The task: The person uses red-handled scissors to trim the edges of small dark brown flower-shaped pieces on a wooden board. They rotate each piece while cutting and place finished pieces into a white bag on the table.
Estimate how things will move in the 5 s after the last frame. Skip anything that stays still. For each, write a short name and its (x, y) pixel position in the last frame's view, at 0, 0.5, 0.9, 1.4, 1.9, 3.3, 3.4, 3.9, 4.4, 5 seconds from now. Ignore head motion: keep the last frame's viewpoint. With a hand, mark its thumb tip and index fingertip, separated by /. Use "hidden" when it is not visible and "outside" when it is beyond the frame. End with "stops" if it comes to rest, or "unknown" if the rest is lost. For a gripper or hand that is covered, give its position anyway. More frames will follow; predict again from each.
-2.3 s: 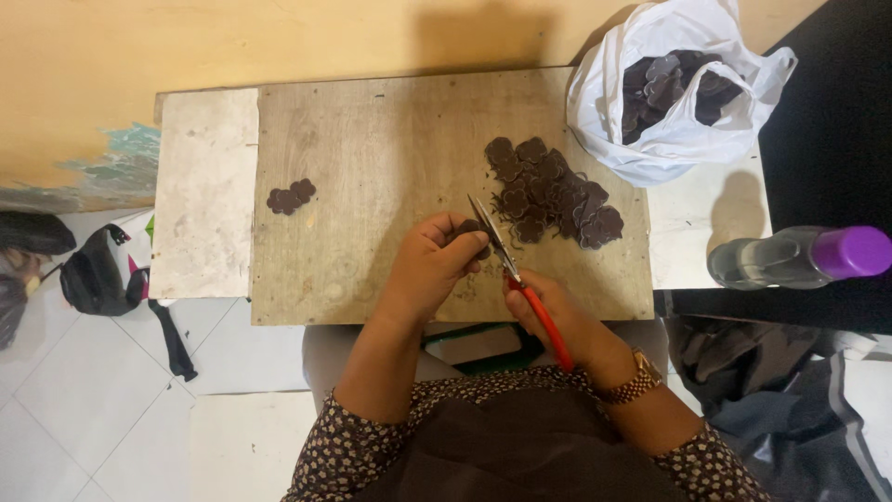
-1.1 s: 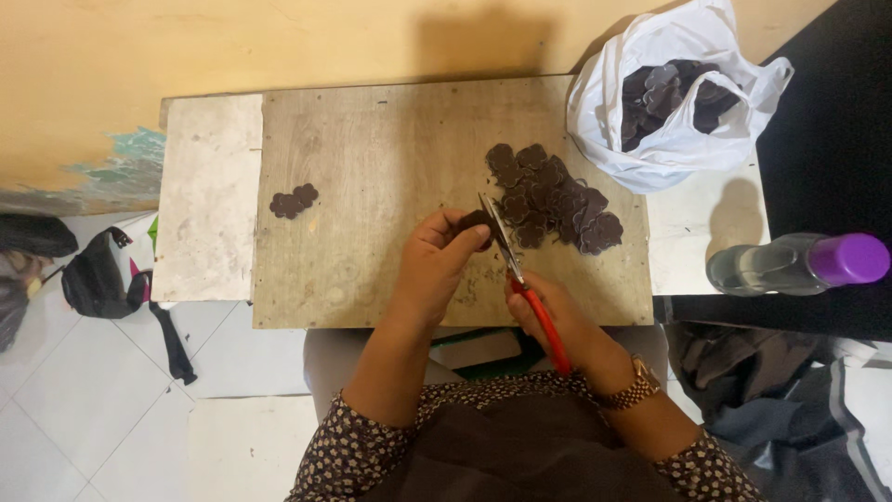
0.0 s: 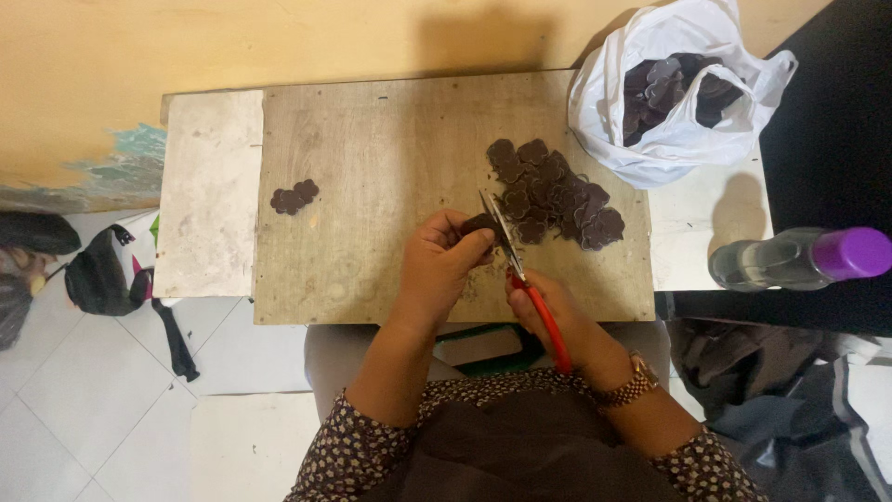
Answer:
left hand: (485, 231)/(482, 232) (484, 232)/(480, 231) (486, 234)/(481, 233) (486, 238)/(483, 235) (485, 235)/(483, 229) (480, 233)/(462, 202) (479, 232)/(461, 203) (484, 238)/(462, 207) stops

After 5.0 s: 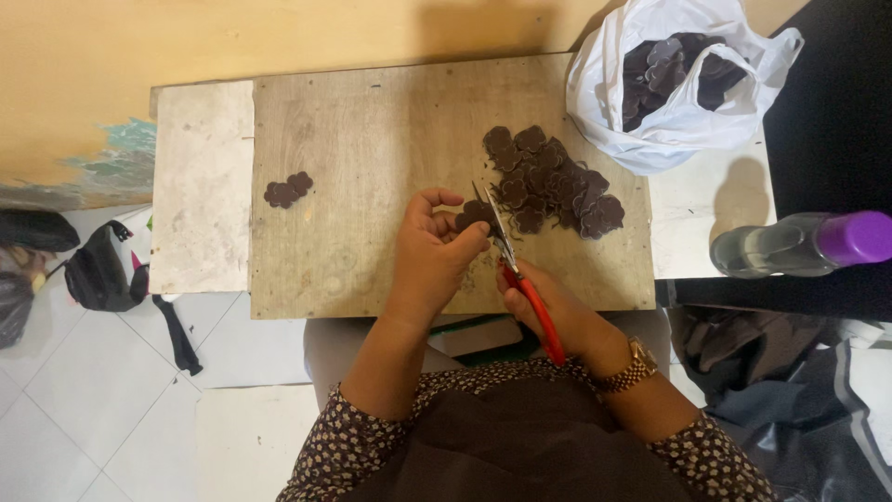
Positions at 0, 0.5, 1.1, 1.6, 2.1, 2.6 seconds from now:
left hand: (482, 225)/(461, 200) (479, 225)/(457, 199) (483, 225)/(458, 195) (483, 223)/(458, 197) (471, 227)/(448, 207) (465, 230)/(440, 206)

